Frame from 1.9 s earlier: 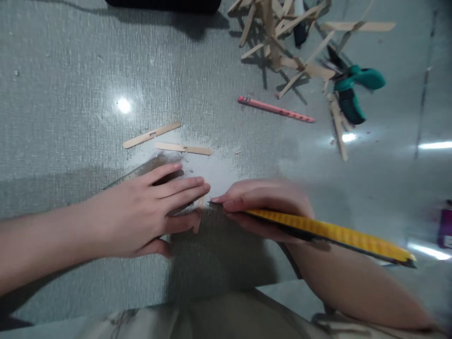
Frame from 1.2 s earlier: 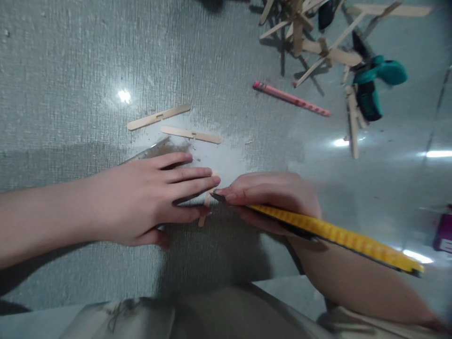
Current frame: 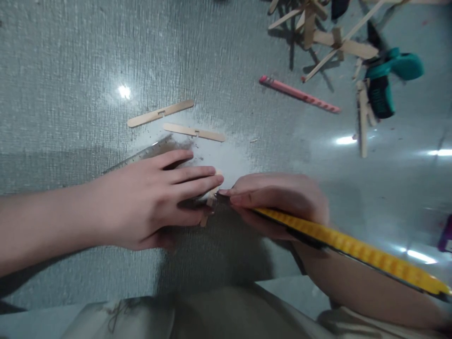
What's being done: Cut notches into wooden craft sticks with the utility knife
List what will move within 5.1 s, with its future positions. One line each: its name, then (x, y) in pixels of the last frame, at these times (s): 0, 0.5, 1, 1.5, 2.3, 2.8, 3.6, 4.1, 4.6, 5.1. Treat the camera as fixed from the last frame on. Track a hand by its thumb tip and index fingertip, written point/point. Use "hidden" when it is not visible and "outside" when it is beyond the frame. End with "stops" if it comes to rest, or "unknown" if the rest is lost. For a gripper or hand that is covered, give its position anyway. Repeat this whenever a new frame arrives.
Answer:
yellow and black utility knife: (342, 248) (347, 237) hidden (318, 153) (345, 129) stops
notched wooden craft stick: (210, 202) (210, 202) (210, 200) (210, 200) (224, 196) (288, 149) (284, 159) (264, 180) (256, 184) (266, 191)
notched wooden craft stick: (195, 133) (195, 133) (195, 133) (195, 133) (213, 126) (261, 168) (258, 175) (264, 170) (257, 170) (262, 172)
left hand: (178, 239)/(202, 216) (177, 243)/(202, 216) (191, 243)/(201, 211) (149, 169)/(146, 165) (203, 152)/(205, 140) (260, 197)/(262, 188) (257, 203)/(257, 197) (263, 204)/(253, 193) (254, 204)/(251, 165) (259, 203)/(255, 176)

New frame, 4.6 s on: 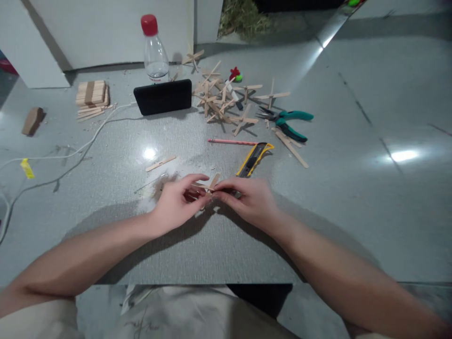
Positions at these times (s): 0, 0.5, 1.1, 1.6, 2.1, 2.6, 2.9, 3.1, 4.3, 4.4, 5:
notched wooden craft stick: (210, 189) (213, 191) (211, 195) (211, 195) (194, 225) (176, 206) (169, 199) (164, 199) (149, 195) (151, 190) (152, 184)
notched wooden craft stick: (213, 184) (213, 183) (210, 197) (211, 196) (182, 217) (164, 205) (158, 201) (152, 200) (144, 201) (144, 203) (148, 203)
notched wooden craft stick: (162, 164) (162, 164) (162, 164) (162, 164) (162, 164) (162, 164) (162, 164) (162, 164) (149, 180) (126, 215) (142, 210)
left hand: (210, 199)/(207, 181) (209, 197)/(211, 186) (205, 194)/(213, 190) (207, 194)/(209, 195) (174, 216)/(167, 212) (159, 212)/(150, 209) (153, 209)/(146, 208) (152, 205)/(146, 207) (143, 204)/(141, 203) (146, 205)/(144, 201) (148, 204)/(144, 199)
right hand: (213, 193)/(210, 195) (209, 198)/(213, 190) (212, 200)/(210, 200) (212, 201)/(211, 198) (211, 179)/(210, 179) (170, 211)/(163, 199) (158, 204)/(156, 206) (151, 205)/(149, 206) (158, 180)/(157, 176) (143, 212)/(136, 217) (153, 208)/(147, 213)

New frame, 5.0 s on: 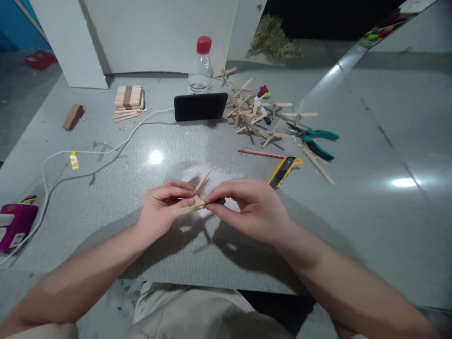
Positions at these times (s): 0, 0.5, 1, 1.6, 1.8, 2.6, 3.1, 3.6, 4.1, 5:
notched wooden craft stick: (201, 184) (204, 190) (202, 186) (203, 197) (204, 196) (196, 204) (194, 207) (203, 208) (208, 208) (209, 213)
notched wooden craft stick: (198, 201) (201, 207) (204, 203) (205, 218) (208, 216) (201, 224) (198, 226) (201, 220) (201, 214) (199, 197)
notched wooden craft stick: (196, 207) (195, 204) (193, 200) (195, 207) (194, 209) (190, 217) (190, 216) (189, 216) (192, 216) (191, 223)
left hand: (197, 202)/(193, 197) (197, 209)/(197, 200) (199, 211)/(198, 191) (191, 212)/(200, 195) (196, 214)/(207, 192) (203, 221)/(206, 183) (202, 221)/(207, 190) (204, 221)/(199, 182) (200, 216)/(198, 184) (192, 212)/(197, 212)
right hand: (209, 206)/(204, 210) (204, 203)/(200, 207) (203, 199)/(201, 200) (203, 207)/(202, 209) (203, 207)/(204, 208) (201, 210)/(203, 212) (205, 212)/(199, 217) (206, 210)/(200, 212) (204, 206)/(204, 209) (205, 203)/(201, 196)

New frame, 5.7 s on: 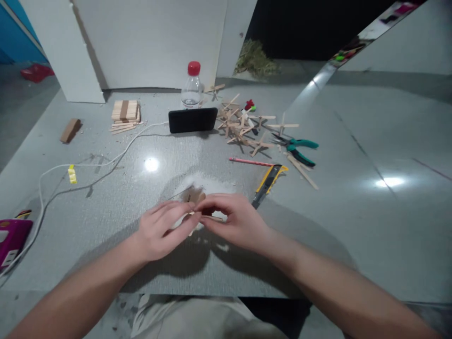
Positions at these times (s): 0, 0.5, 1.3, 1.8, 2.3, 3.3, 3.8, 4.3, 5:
yellow and black utility knife: (268, 184) (268, 184) (268, 184) (268, 184) (261, 192) (261, 180) (260, 180) (260, 180) (263, 177)
notched wooden craft stick: (209, 217) (284, 115) (269, 114) hidden hidden hidden hidden hidden hidden
notched wooden craft stick: (198, 202) (284, 115) (269, 114) hidden hidden hidden hidden hidden hidden
notched wooden craft stick: (196, 216) (284, 115) (269, 114) hidden hidden hidden hidden hidden hidden
left hand: (190, 219)/(197, 218) (191, 215)/(199, 202) (192, 207)/(202, 199) (193, 210)/(194, 217) (145, 141)/(139, 135) (128, 141)/(123, 133) unknown
right hand: (199, 219)/(193, 218) (289, 104)/(292, 107) (271, 85)/(274, 83) (292, 153)/(288, 153) (269, 186)/(255, 180) (269, 180)/(258, 172) stops

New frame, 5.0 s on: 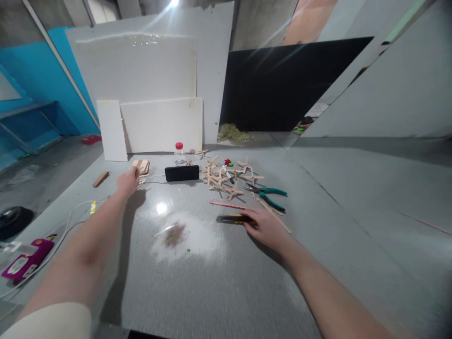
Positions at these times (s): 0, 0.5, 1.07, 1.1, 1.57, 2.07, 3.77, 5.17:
yellow and black utility knife: (236, 219) (244, 213) stops
plain wooden craft stick: (137, 173) (209, 225) (200, 234) (199, 234) (199, 234) (204, 236) stops
black smartphone: (182, 173) (182, 173) (184, 173) (184, 174) (186, 175) (191, 177) (194, 176) (186, 174)
left hand: (143, 178)/(139, 173) (206, 230)/(199, 231) (175, 173)/(171, 163) (175, 173)/(171, 164) (176, 174)/(175, 170) (177, 175)/(178, 174) (177, 185)/(184, 168) (178, 184)/(173, 164)
right hand: (246, 222)/(236, 214) (214, 227)/(207, 220) (204, 235)/(200, 238) (204, 235)/(200, 237) (204, 231)/(198, 227) (193, 187)/(208, 160) (206, 182)/(211, 167) (192, 173)/(196, 168)

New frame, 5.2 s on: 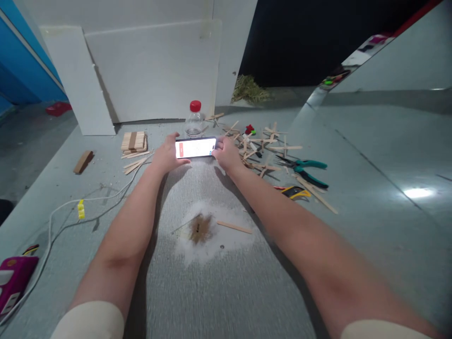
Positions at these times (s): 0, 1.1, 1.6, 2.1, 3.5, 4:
plain wooden craft stick: (234, 227) (232, 227) (248, 224) (229, 228) (227, 217) (224, 219)
left hand: (188, 163)/(179, 136) (204, 228)/(201, 217) (192, 235)/(197, 224) (204, 230)/(213, 224) (212, 238)/(219, 222) (205, 231)/(204, 224)
right hand: (205, 146)/(208, 139) (240, 227)/(238, 231) (253, 223)/(250, 229) (247, 236)/(234, 234) (242, 243)/(228, 237) (237, 244)/(226, 236)

